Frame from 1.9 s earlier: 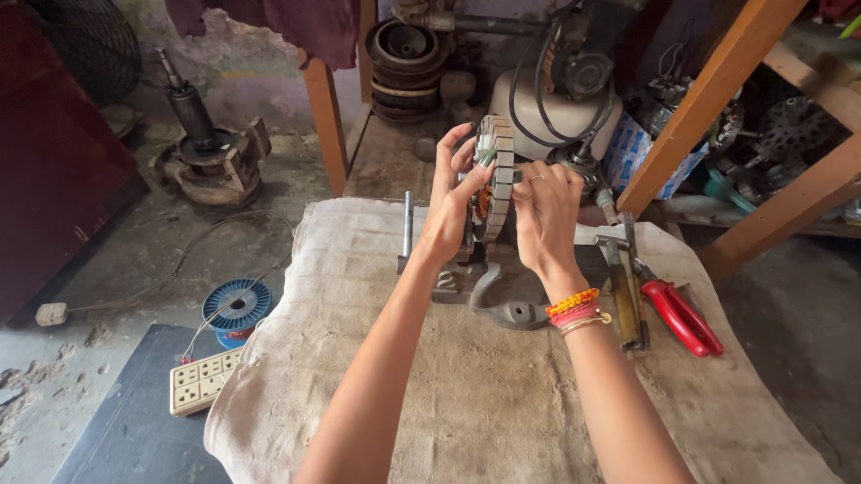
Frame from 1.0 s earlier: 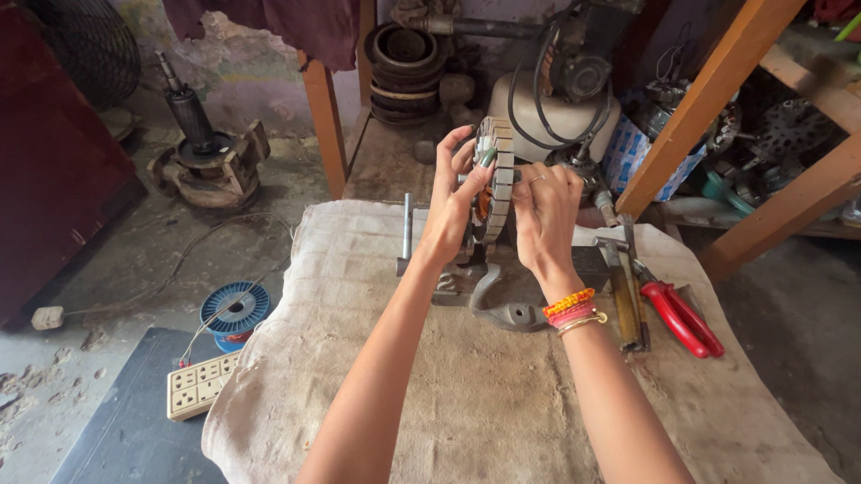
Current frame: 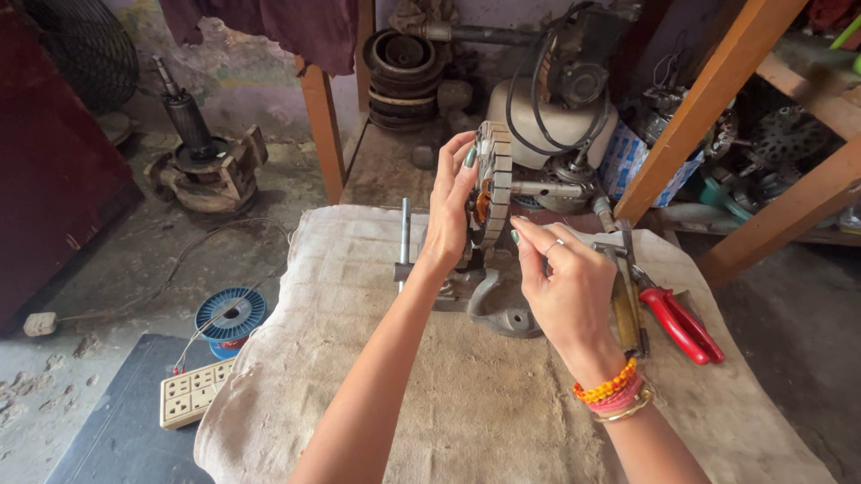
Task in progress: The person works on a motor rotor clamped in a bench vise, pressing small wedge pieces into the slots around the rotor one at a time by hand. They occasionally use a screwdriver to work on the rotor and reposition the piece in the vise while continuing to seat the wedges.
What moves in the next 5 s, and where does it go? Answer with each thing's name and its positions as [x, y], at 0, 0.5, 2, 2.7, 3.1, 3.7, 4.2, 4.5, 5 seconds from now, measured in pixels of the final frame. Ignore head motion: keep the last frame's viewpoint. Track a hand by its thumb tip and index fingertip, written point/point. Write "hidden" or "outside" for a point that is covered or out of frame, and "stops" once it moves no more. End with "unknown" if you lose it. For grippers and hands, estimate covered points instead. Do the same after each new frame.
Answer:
thin copper wire: hidden hidden [515, 260] [468, 198] [458, 216] [515, 182] [540, 215] [537, 259] [515, 245]
left hand: [471, 163]/[472, 134] [467, 162]/[473, 136] [497, 256]/[512, 253] [419, 192]/[423, 196] [435, 191]/[439, 188] [459, 175]/[457, 163] [453, 198]/[460, 167] [516, 267]/[538, 233] [488, 280]/[516, 257]
right hand: [523, 235]/[516, 217] [508, 223]/[502, 209] [561, 238]/[512, 221] [554, 232]/[517, 200] [475, 257]/[467, 223] [545, 175]/[534, 173] [599, 228]/[579, 222] [570, 280]/[551, 281] [548, 247]/[504, 222]

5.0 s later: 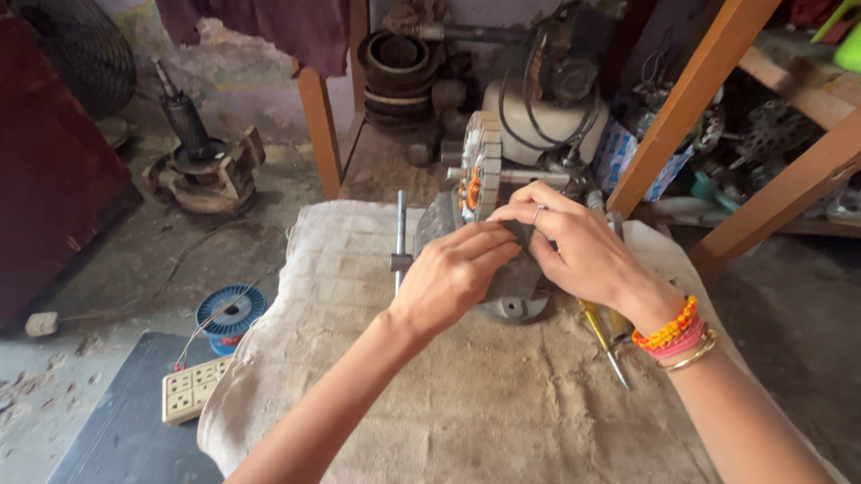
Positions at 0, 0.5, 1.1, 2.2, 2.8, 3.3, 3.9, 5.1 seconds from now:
thin copper wire: [509, 235] [487, 183] [450, 211] [526, 172] [522, 173] [522, 217] [524, 212] [482, 180]
left hand: [483, 270]/[510, 247] [457, 177]/[463, 168] [425, 175]/[431, 166] [470, 156]/[435, 131] [461, 185]/[467, 157] [461, 215]/[463, 164] [522, 265]/[543, 244] [464, 186]/[470, 161]
right hand: [541, 237]/[498, 213] [557, 212]/[517, 183] [543, 208]/[506, 177] [568, 169]/[551, 179] [612, 159]/[604, 166] [574, 204]/[560, 221] [579, 228]/[554, 174] [511, 198]/[528, 129]

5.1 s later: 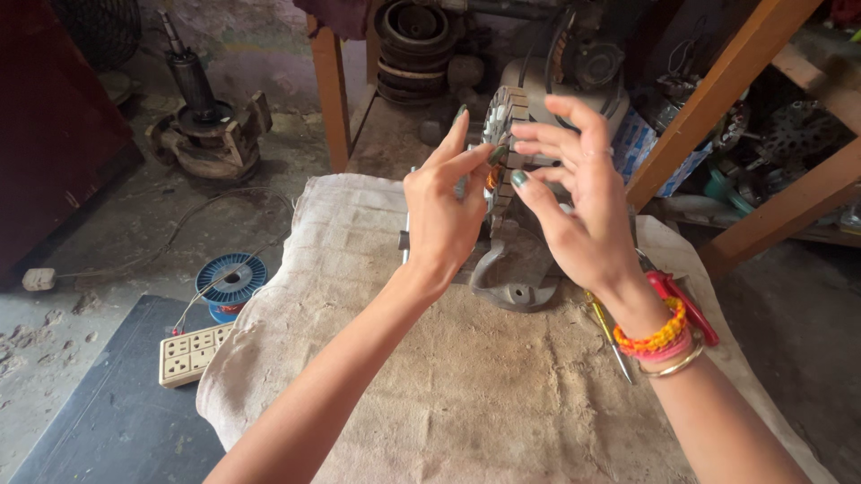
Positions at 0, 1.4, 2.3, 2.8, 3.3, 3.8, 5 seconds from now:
thin copper wire: [498, 161] [551, 233] [518, 185] [482, 191] [538, 149] [542, 176] [513, 242]
left hand: [479, 166]/[487, 141] [523, 240]/[540, 208] [461, 155]/[464, 168] [451, 163]/[448, 168] [486, 146]/[483, 142] [472, 152]/[474, 136] [461, 202]/[489, 187]
right hand: [529, 181]/[553, 110] [556, 250]/[581, 230] [575, 209]/[552, 140] [544, 196]/[561, 135] [567, 146]/[591, 114] [588, 191]/[605, 157] [575, 199]/[544, 136]

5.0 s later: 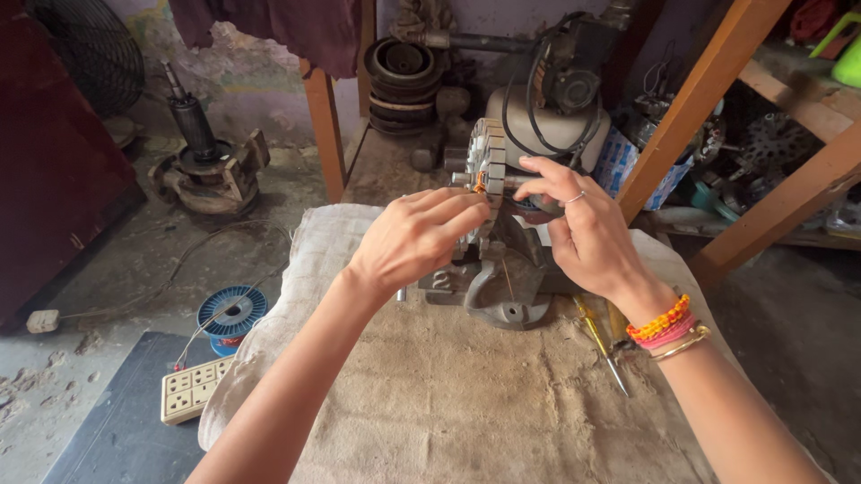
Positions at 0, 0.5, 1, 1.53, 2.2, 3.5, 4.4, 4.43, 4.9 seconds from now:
thin copper wire: [504, 262] [494, 246] [491, 189] [526, 177] [519, 246] [502, 240] [524, 201] [521, 210] [524, 267]
left hand: [453, 226]/[477, 211] [443, 198]/[451, 190] [446, 158]/[446, 156] [464, 167]/[457, 172] [433, 193]/[438, 172] [441, 181]/[449, 187] [466, 182]/[469, 168] [464, 183]/[465, 167] [497, 264]/[520, 230]
right hand: [561, 218]/[526, 161] [533, 207]/[542, 160] [531, 163]/[544, 142] [545, 167]/[558, 133] [549, 272]/[548, 235] [543, 202]/[543, 149] [562, 211]/[566, 185] [559, 221]/[560, 194] [532, 303]/[536, 267]

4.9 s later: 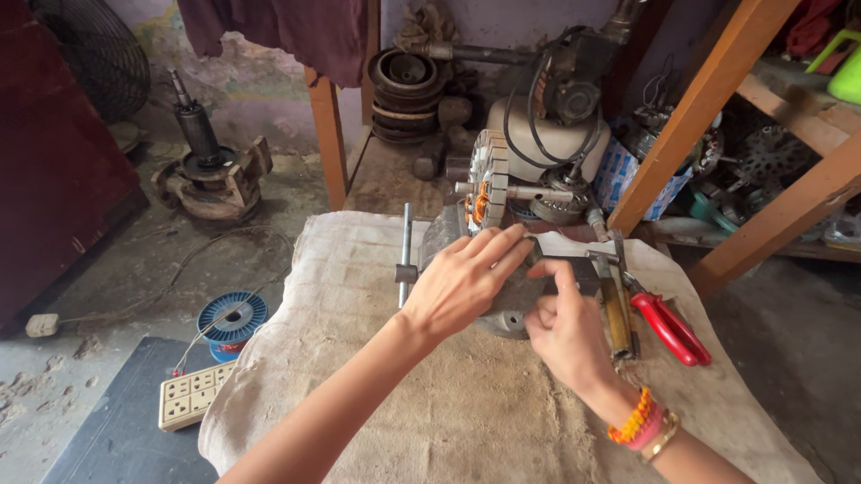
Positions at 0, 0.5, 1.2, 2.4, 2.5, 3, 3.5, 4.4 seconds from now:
thin copper wire: [525, 276] [519, 248] [471, 232] [531, 264] [532, 279] [508, 248] [494, 225] [430, 219]
left hand: [498, 273]/[521, 239] [500, 279]/[512, 265] [448, 189]/[456, 191] [446, 210]/[458, 183] [477, 249]/[505, 223] [496, 289]/[507, 270] [467, 208]/[483, 215] [402, 179]/[418, 180]
right hand: [532, 311]/[536, 275] [546, 256]/[517, 179] [544, 221]/[556, 151] [571, 288]/[565, 258] [566, 307]/[564, 278] [572, 260]/[589, 209] [552, 241]/[529, 173] [433, 256]/[452, 197]

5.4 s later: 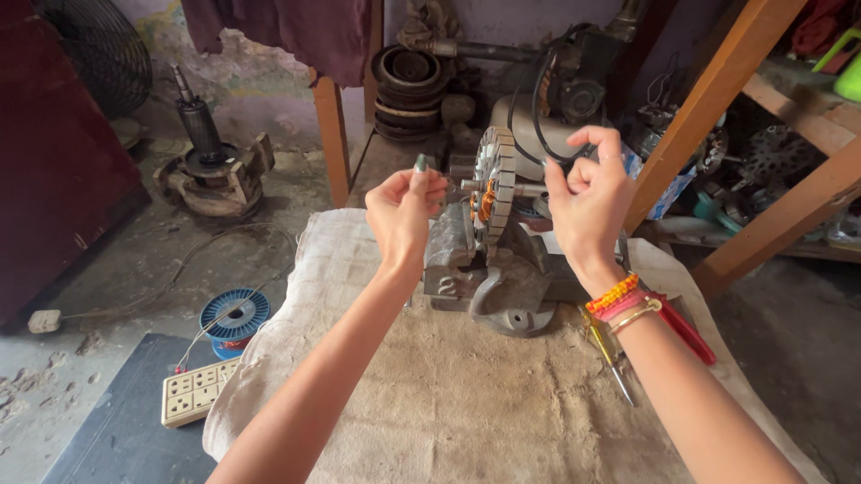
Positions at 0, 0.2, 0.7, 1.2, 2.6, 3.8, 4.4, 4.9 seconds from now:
thin copper wire: [504, 181] [534, 222] [524, 283] [496, 305] [469, 301] [472, 297] [480, 287] hidden
left hand: [424, 170]/[436, 175] [448, 195]/[446, 203] [487, 264]/[499, 229] [480, 334]/[493, 314] [459, 305]/[468, 311] [464, 314]/[469, 312] [475, 320]/[475, 324] [482, 189]/[477, 144]
right hand: [550, 164]/[574, 148] [582, 209]/[589, 187] [547, 322]/[551, 299] [513, 328]/[524, 306] [481, 307]/[513, 266] [485, 314]/[511, 269] [508, 210]/[526, 155] [508, 214]/[523, 153]

